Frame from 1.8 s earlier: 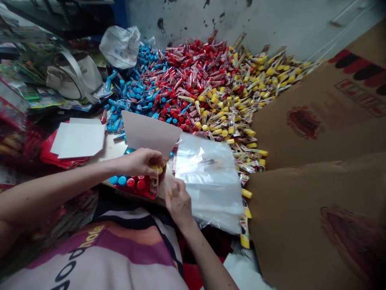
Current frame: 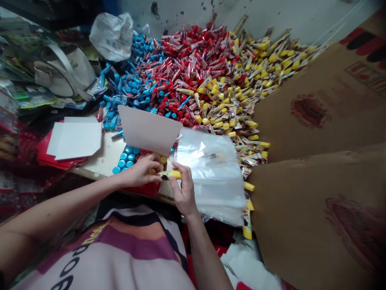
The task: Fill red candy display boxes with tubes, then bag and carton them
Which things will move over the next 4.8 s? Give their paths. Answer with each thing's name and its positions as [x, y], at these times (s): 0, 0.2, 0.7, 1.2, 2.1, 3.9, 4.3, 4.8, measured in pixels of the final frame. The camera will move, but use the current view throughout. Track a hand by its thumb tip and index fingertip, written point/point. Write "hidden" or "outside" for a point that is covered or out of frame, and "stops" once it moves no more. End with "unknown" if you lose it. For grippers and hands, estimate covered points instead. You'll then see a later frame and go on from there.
yellow candy tube: [171, 175] [172, 175] [161, 174] stops
yellow candy tube: hidden hidden hidden hidden hidden [218, 109] [169, 167] [152, 169]
yellow candy tube: hidden hidden hidden hidden hidden [222, 111] [173, 193] [175, 190]
left hand: [163, 180]/[162, 175] [156, 176]/[161, 170] [151, 182]/[158, 170] [150, 183]/[157, 170] [150, 183]/[159, 170] [132, 171]/[142, 156] [170, 174]/[178, 157] [159, 167]/[164, 154]
right hand: [172, 175]/[173, 162] [167, 177]/[172, 168] [158, 176]/[160, 170] [157, 175]/[159, 168] [157, 177]/[154, 170] [223, 105]/[225, 105] [171, 166]/[178, 161] [180, 168]/[179, 171]

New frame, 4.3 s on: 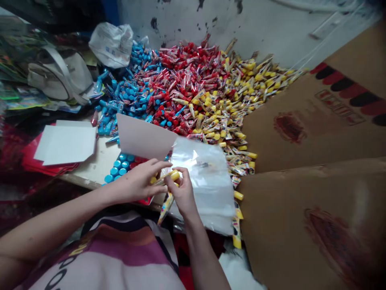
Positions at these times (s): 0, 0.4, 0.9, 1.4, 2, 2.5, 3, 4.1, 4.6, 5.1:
yellow candy tube: [164, 177] [147, 178] [154, 182] [145, 187] [146, 186] [146, 186] hidden [143, 185] stops
yellow candy tube: [167, 204] [169, 199] [176, 199] [170, 196] [156, 188] [166, 196] [156, 192] [152, 189] stops
left hand: [165, 185]/[173, 167] [155, 177]/[160, 164] [155, 189]/[158, 181] [146, 186]/[150, 186] [149, 187]/[148, 190] [145, 186]/[149, 189] [145, 188]/[144, 190] [137, 182]/[149, 175] unknown
right hand: [167, 176]/[173, 170] [175, 178]/[173, 180] [177, 202]/[180, 195] [172, 199]/[175, 196] [154, 191]/[152, 188] [171, 194]/[169, 196] [159, 195]/[154, 189] [166, 174]/[163, 165] [205, 117]/[212, 113] [205, 137]/[206, 128]

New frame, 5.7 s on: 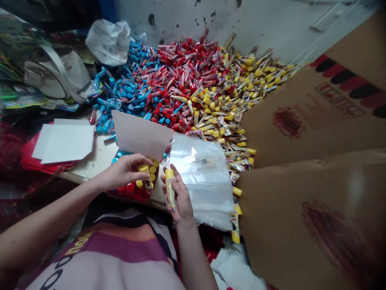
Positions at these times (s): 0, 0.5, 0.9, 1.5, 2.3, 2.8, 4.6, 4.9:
red candy display box: [136, 171] [136, 171] [136, 171] [136, 171] [136, 171] [136, 171] [135, 185] [134, 191]
yellow candy tube: [144, 168] [141, 185] [141, 190] [140, 187] [139, 189] hidden [145, 203] [145, 203]
yellow candy tube: [170, 187] [176, 196] [171, 202] [166, 199] [158, 195] [147, 192] [154, 207] [154, 207]
left hand: [153, 175]/[153, 168] [141, 190]/[145, 188] [141, 195]/[143, 195] [143, 193]/[145, 192] [135, 195]/[142, 192] [137, 195]/[141, 191] [109, 129]/[128, 141] unknown
right hand: [172, 178]/[171, 167] [179, 190]/[183, 179] [174, 197]/[180, 190] [175, 190]/[177, 191] [154, 196]/[160, 191] [140, 197]/[141, 190] [185, 158]/[178, 152] [160, 191]/[162, 180]

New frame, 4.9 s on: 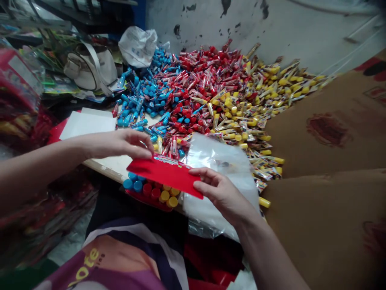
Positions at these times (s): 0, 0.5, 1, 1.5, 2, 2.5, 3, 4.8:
clear plastic bag: [220, 184] [220, 184] [220, 184] [220, 184] [220, 184] [220, 184] [213, 184] [205, 127]
right hand: [193, 179]/[190, 170] [178, 185]/[180, 169] [179, 189]/[180, 175] [178, 189]/[179, 176] [175, 194]/[175, 184] [180, 193]/[175, 180] [222, 162]/[221, 162] [250, 109]/[249, 110]

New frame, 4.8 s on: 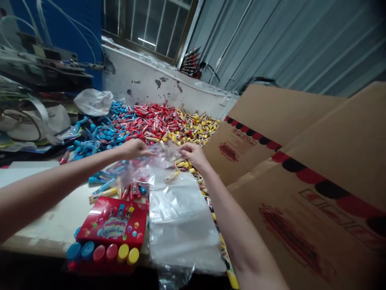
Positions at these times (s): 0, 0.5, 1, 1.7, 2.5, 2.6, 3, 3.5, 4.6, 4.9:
red candy display box: [110, 230] [110, 230] [110, 230] [110, 230] [110, 230] [110, 230] [110, 230] [110, 230] [118, 236] [116, 235]
clear plastic bag: [154, 165] [213, 157] [197, 147] [134, 161] [91, 168] [89, 169] [56, 183] [54, 217] [53, 236] [58, 227]
yellow candy tube: [123, 252] [123, 252] [123, 252] [123, 252] [123, 252] [123, 252] [123, 252] [123, 252] [126, 254] [120, 260]
yellow candy tube: [133, 256] [133, 256] [133, 256] [133, 256] [133, 256] [133, 256] [133, 256] [133, 256] [136, 257] [129, 264]
left hand: [153, 154]/[139, 155] [167, 159]/[163, 163] unknown
right hand: [178, 149]/[179, 150] [282, 147]/[273, 143] [237, 113]/[233, 120] [130, 122]/[135, 131] [117, 146]/[113, 145] [108, 149]/[106, 150] [105, 170]/[103, 172] [90, 187]/[87, 185] [105, 214]/[105, 209] unknown

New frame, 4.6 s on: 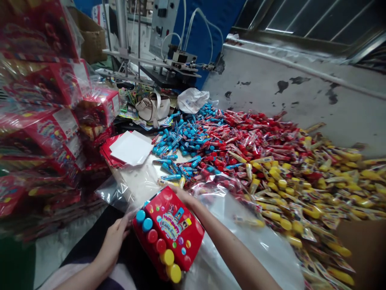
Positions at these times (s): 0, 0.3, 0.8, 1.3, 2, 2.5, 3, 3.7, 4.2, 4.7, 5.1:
red candy display box: [168, 234] [167, 231] [159, 221] [158, 228] [163, 226] [161, 227] [159, 226] [160, 223] [159, 219] [167, 201] [176, 203]
clear plastic bag: [133, 189] [137, 185] [166, 189] [178, 191] [182, 186] [167, 213] [162, 220] [158, 224] [158, 220] [171, 195] [178, 197]
yellow candy tube: [168, 258] [162, 258] [149, 239] [139, 224] [142, 221] [138, 224] [140, 220] [141, 218] [141, 216] hidden hidden
yellow candy tube: [174, 273] [167, 272] [146, 250] [130, 233] [134, 230] [129, 236] [131, 230] [133, 229] [134, 227] [159, 178] [169, 181]
left hand: [132, 215]/[137, 214] [139, 207]/[143, 208] [151, 190]/[153, 193] [155, 191]/[153, 197] [158, 186]/[157, 189] [123, 230]/[127, 231] [132, 218]/[137, 207] [139, 216]/[135, 220] [139, 217]/[135, 221] unknown

